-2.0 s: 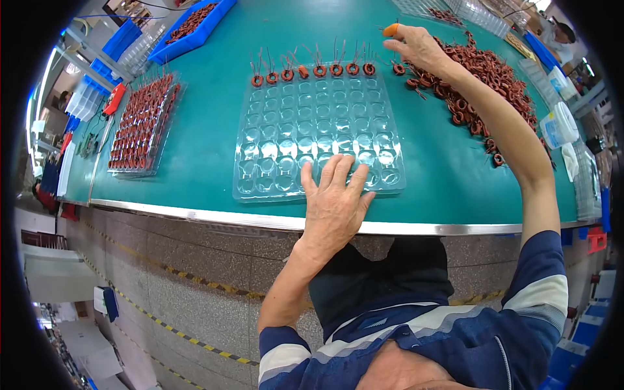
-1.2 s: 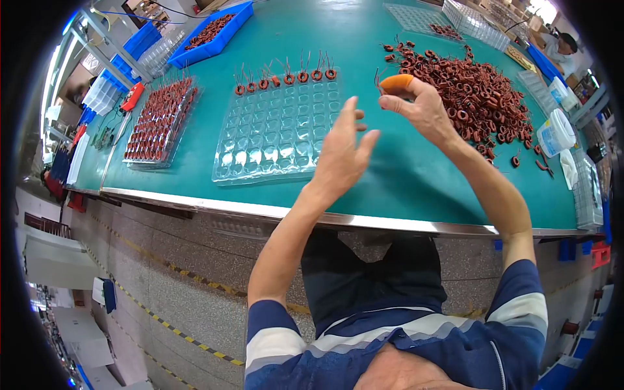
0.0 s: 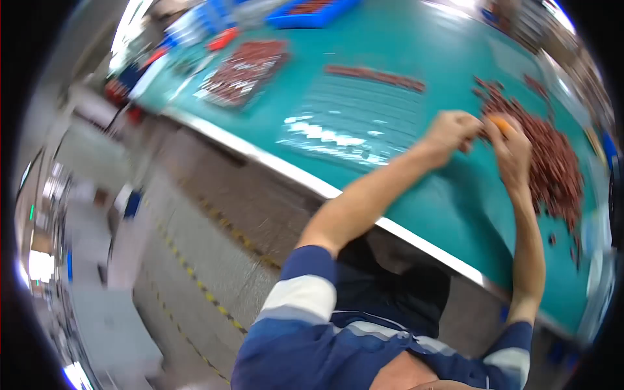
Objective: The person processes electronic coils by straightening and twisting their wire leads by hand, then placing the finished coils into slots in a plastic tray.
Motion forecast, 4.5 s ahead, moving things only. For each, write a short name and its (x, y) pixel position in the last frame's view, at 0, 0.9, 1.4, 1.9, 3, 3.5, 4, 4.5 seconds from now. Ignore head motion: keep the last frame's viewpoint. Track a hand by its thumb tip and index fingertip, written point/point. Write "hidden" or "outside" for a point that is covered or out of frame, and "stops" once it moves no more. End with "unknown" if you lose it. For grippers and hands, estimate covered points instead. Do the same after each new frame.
red wire-wound ring coil: hidden hidden (466, 117) (468, 121) (476, 124) (476, 128) (475, 123) (481, 136)
left hand: (480, 122)/(478, 132) (475, 123)/(479, 126) (476, 122)/(478, 114) (476, 128)/(477, 119) (481, 126)/(485, 130) (480, 131)/(485, 136) (482, 127)/(483, 123) (487, 148)/(483, 134)
right hand: (491, 124)/(490, 123) (491, 126)/(492, 123) (498, 120)/(490, 121) (498, 122)/(488, 129) (500, 123)/(501, 127) (502, 122)/(497, 119) (513, 114)/(507, 120) (493, 127)/(489, 143)

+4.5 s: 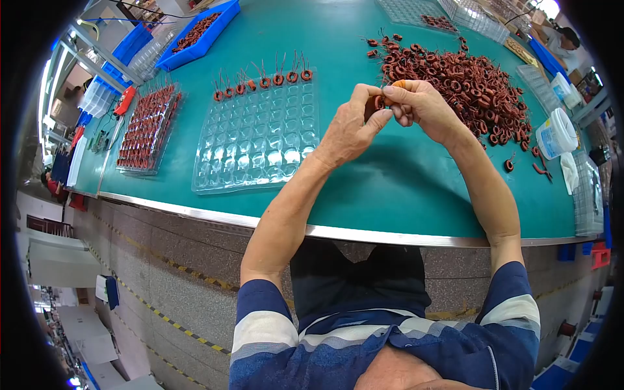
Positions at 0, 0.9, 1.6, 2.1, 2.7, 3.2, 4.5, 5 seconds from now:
red wire-wound ring coil: (378, 101) (377, 106) (372, 95) (365, 93) (361, 98) (342, 64) (307, 85) (307, 85)
left hand: (389, 111)/(380, 98) (391, 118)/(377, 105) (373, 92)/(381, 87) (366, 93)/(372, 95) (369, 96)/(368, 91) (380, 126)/(376, 108) (342, 103)/(349, 97) (347, 102)/(350, 95)
right hand: (387, 87)/(391, 105) (387, 94)/(393, 103) (381, 82)/(380, 76) (388, 74)/(384, 78) (386, 81)/(380, 87) (354, 46)/(353, 51) (389, 109)/(386, 90) (381, 110)/(380, 87)

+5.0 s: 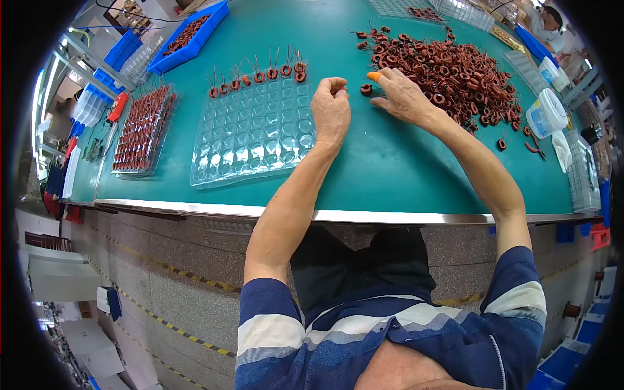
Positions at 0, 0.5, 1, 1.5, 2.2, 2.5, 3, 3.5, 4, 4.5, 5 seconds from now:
red wire-wound ring coil: (367, 90) (365, 94) (367, 83) (395, 78) (353, 78) (350, 79) (348, 83) (353, 76) (362, 77) (363, 80) (358, 76)
left hand: (341, 90)/(344, 83) (343, 90)/(341, 84) (361, 78)/(370, 80) (380, 91)/(379, 73) (365, 78)/(366, 74) (360, 74)/(363, 77) (353, 77)/(353, 78) (362, 80)/(361, 71) (364, 83)/(363, 74) (360, 79)/(367, 84) (361, 80)/(367, 79)
right hand: (374, 96)/(372, 75) (373, 101)/(369, 85) (379, 71)/(376, 69) (383, 66)/(372, 76) (381, 66)/(373, 69) (383, 65)/(372, 72) (377, 64)/(365, 73) (371, 72)/(365, 91) (380, 70)/(375, 78) (376, 71)/(372, 74) (374, 71)/(377, 73)

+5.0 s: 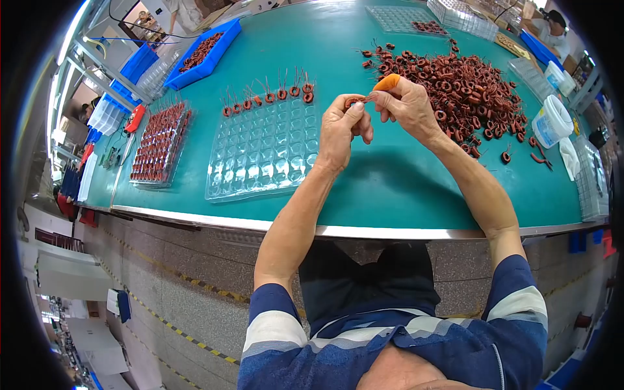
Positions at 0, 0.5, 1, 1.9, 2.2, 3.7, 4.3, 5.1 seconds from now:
red wire-wound ring coil: (352, 102) (349, 102) (369, 113) (357, 100) (359, 98) (360, 109) (297, 89) (294, 101)
left hand: (360, 103)/(366, 101) (361, 101)/(360, 98) (380, 119)/(373, 112) (353, 100)/(363, 102) (355, 99)/(365, 101) (369, 110)/(369, 104) (376, 134)/(376, 123) (378, 134)/(378, 126)
right hand: (373, 94)/(376, 95) (371, 90)/(374, 105) (378, 103)/(383, 111) (373, 92)/(375, 97) (378, 80)/(376, 83) (369, 100)/(370, 95) (300, 77)/(301, 78) (380, 98)/(371, 95)

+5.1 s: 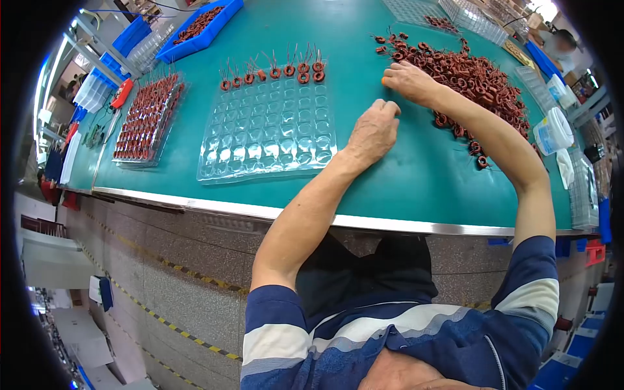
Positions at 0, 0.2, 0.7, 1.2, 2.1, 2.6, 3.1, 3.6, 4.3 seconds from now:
red wire-wound ring coil: hidden (390, 77) (399, 92) (387, 89) hidden hidden (364, 81) (371, 83) (386, 87)
left hand: (395, 121)/(396, 114) (388, 101)/(377, 91) (399, 89)/(408, 89) (394, 93)/(401, 91) (373, 77)/(380, 86) (382, 80)/(384, 85) (377, 78)/(377, 72) (384, 86)/(384, 78) (389, 80)/(397, 85)
right hand: (395, 85)/(386, 81) (404, 66)/(400, 60) (409, 63)/(405, 60) (400, 65)/(395, 71) (389, 77)/(391, 73) (404, 64)/(390, 73) (404, 79)/(400, 73) (413, 57)/(402, 72) (410, 61)/(404, 71)

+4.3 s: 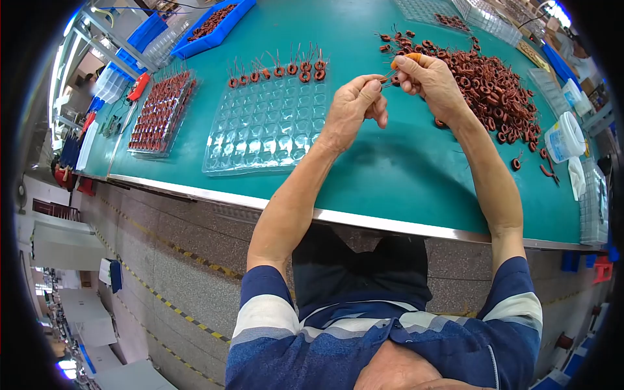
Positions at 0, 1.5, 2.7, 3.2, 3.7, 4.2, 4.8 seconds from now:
red wire-wound ring coil: (375, 86) (375, 93) (366, 82) (361, 79) (366, 81) (362, 85) (307, 63)
left hand: (375, 79)/(388, 84) (386, 95)/(380, 79) (369, 79)/(373, 76) (358, 78)/(365, 79) (363, 78)/(372, 82) (371, 82)/(378, 77) (387, 119)/(391, 108)
right hand: (400, 58)/(395, 69) (387, 78)/(394, 91) (383, 69)/(384, 77) (390, 60)/(398, 52) (379, 83)/(384, 70) (388, 70)/(391, 55) (313, 45)/(313, 42)

